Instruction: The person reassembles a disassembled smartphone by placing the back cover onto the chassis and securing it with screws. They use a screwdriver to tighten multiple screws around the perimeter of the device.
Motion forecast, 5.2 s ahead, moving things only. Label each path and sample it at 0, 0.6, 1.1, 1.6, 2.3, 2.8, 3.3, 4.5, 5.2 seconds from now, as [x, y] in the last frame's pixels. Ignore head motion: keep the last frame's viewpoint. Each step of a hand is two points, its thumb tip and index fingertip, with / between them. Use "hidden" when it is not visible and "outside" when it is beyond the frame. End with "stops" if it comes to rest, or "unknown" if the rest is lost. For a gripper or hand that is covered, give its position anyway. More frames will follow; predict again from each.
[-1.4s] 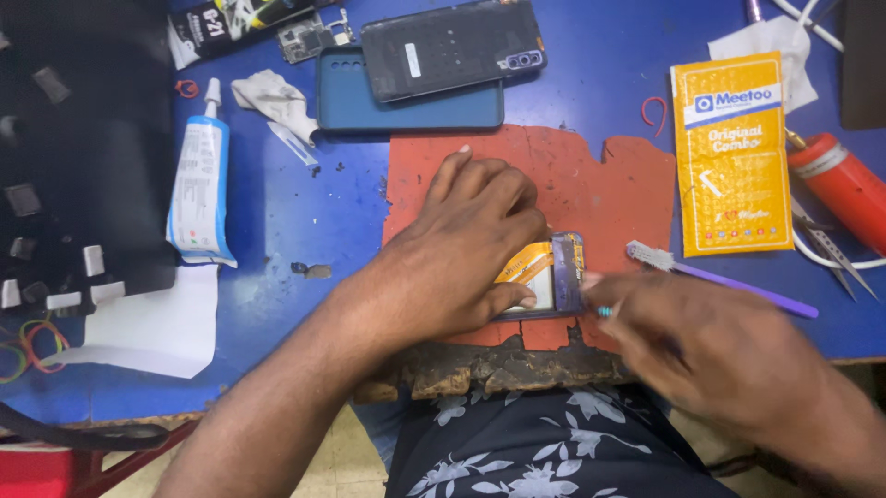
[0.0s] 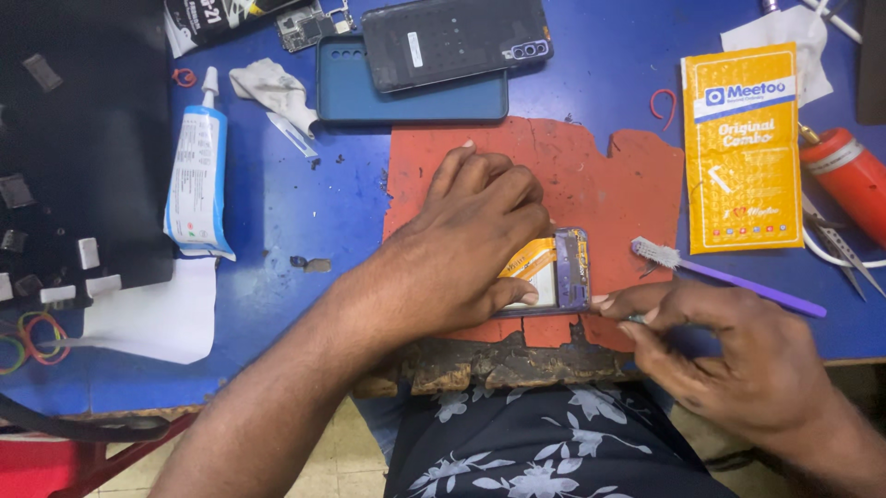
teal-handled precision tool: [642, 318] [667, 314] [666, 313] [661, 313] [619, 320] [617, 320] [562, 326] [491, 337] [446, 327]
left hand: [525, 301]/[543, 228] [525, 300]/[544, 227] [529, 304]/[543, 232] [528, 303]/[542, 234] [526, 304]/[541, 233] [529, 302]/[545, 232] [527, 305]/[539, 236] [516, 296]/[515, 243] [443, 214]/[439, 198]
right hand: [636, 339]/[658, 336] [653, 322]/[686, 301] [654, 320]/[695, 300] [653, 316]/[684, 310] [639, 327]/[631, 301] [649, 352]/[631, 309] [591, 361]/[583, 324] [546, 367]/[506, 327] [488, 357]/[464, 321]

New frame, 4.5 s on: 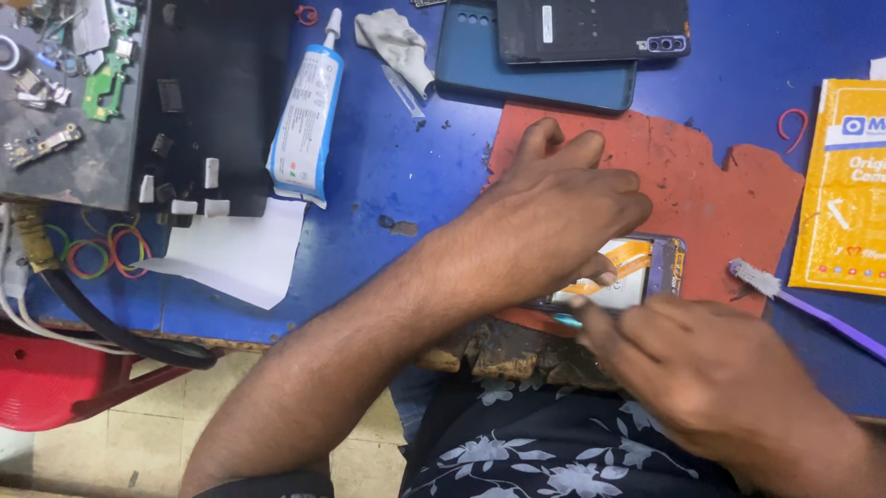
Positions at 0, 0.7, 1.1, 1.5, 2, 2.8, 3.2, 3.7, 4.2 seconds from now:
teal-handled precision tool: [570, 321] [535, 301] [539, 311] [544, 309] [545, 294] [554, 317] [596, 322] [544, 308] [547, 295]
left hand: [604, 286]/[615, 232] [600, 179]/[602, 162] [549, 369]/[545, 335] [551, 367]/[548, 326] [552, 368]/[558, 316] [555, 366]/[542, 350] [554, 350]/[559, 300] [552, 362]/[541, 342] [569, 353]/[558, 313]
right hand: [623, 359]/[590, 313] [573, 338]/[557, 298] [598, 357]/[552, 301] [601, 355]/[557, 296] [582, 345]/[555, 284] [590, 369]/[573, 306] [633, 375]/[609, 306] [574, 353]/[556, 294] [580, 334]/[559, 283]

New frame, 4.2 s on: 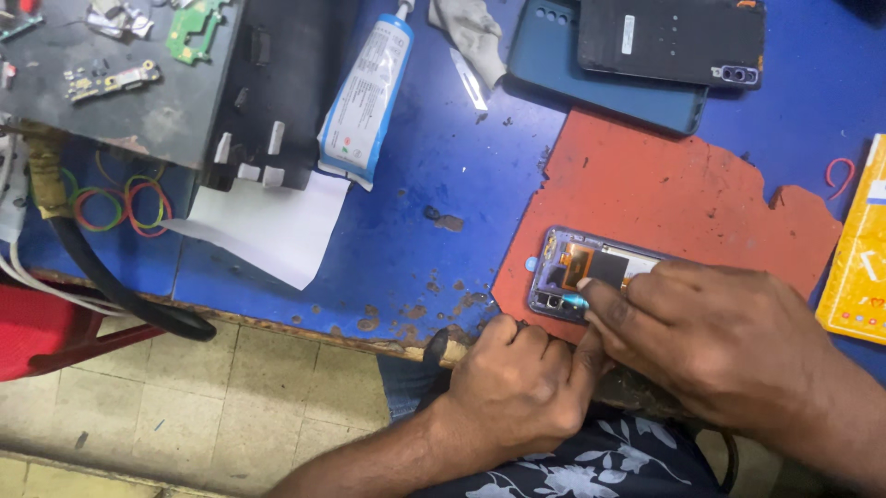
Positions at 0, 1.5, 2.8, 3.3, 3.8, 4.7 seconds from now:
teal-handled precision tool: [577, 302] [604, 234] [601, 243] [680, 262] [647, 253] [771, 338]
left hand: [595, 362]/[587, 320] [602, 368]/[604, 305] [602, 368]/[607, 305] [601, 364]/[606, 302] [594, 357]/[604, 296] [597, 349]/[606, 292]
right hand: [608, 344]/[593, 291] [622, 272]/[620, 226] [617, 291]/[625, 249] [691, 300]/[701, 260] [668, 293]/[675, 262] [773, 383]/[765, 324]

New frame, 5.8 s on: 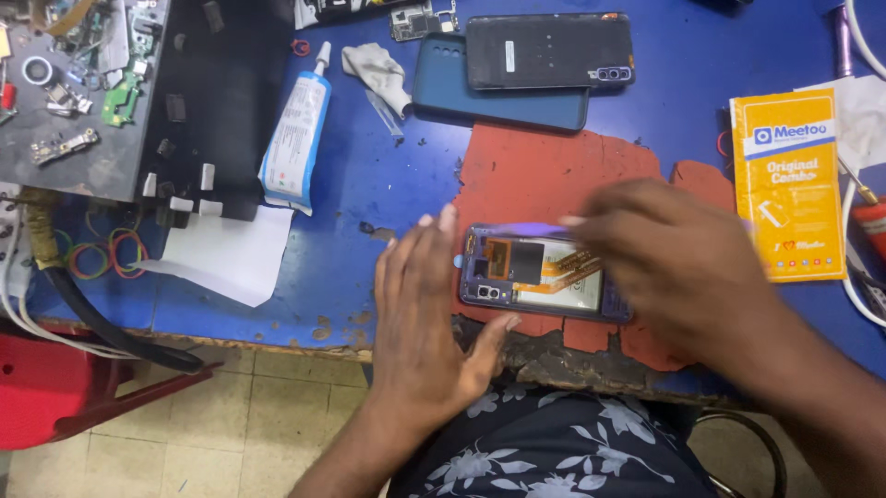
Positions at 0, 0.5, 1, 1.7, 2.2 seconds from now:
purple cleaning brush: [561, 231] [672, 242] [566, 283] [585, 301] [732, 342]
left hand: [512, 315]/[443, 223] [502, 310]/[450, 210] [498, 307]/[427, 208] [466, 336]/[450, 211] [486, 320]/[456, 212]
right hand: [597, 250]/[582, 225] [695, 257]/[681, 240] [517, 310]/[504, 279] [564, 333]/[541, 300] [746, 372]/[728, 336]

